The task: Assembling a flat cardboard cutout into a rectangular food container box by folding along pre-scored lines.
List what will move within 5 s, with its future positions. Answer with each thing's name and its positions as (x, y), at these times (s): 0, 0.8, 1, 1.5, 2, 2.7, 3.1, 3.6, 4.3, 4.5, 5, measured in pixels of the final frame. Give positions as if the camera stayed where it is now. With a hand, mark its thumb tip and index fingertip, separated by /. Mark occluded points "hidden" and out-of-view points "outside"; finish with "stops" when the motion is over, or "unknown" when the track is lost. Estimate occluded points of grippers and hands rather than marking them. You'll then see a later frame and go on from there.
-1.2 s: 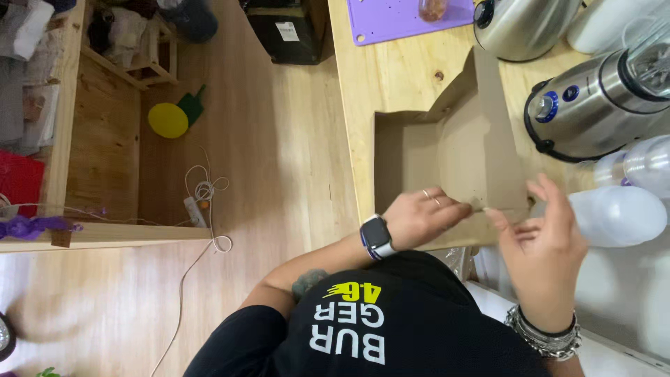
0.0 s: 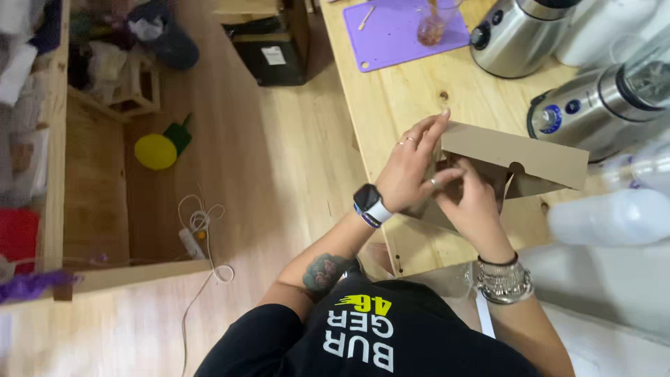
brown cardboard box: (497, 178) (496, 202) (495, 205) (495, 203) (493, 200) (509, 200) (506, 201) (511, 205) (501, 203) (496, 202) (489, 192)
left hand: (459, 169)/(445, 112) (452, 170)/(442, 147) (452, 179)/(444, 164) (436, 224)/(419, 172) (442, 214)/(424, 170) (470, 235)/(447, 178) (466, 235)/(444, 180) (461, 232)/(442, 180) (444, 221)/(432, 173) (435, 214)/(423, 167) (413, 193)/(418, 153)
right hand: (438, 192)/(456, 163) (435, 191)/(434, 194) (439, 198)/(436, 202) (443, 200)/(438, 207) (452, 225)/(458, 222) (484, 205)/(485, 217) (462, 209)/(470, 222) (468, 212)/(472, 221) (471, 218)/(475, 221) (536, 216)/(553, 210) (538, 186)/(536, 186)

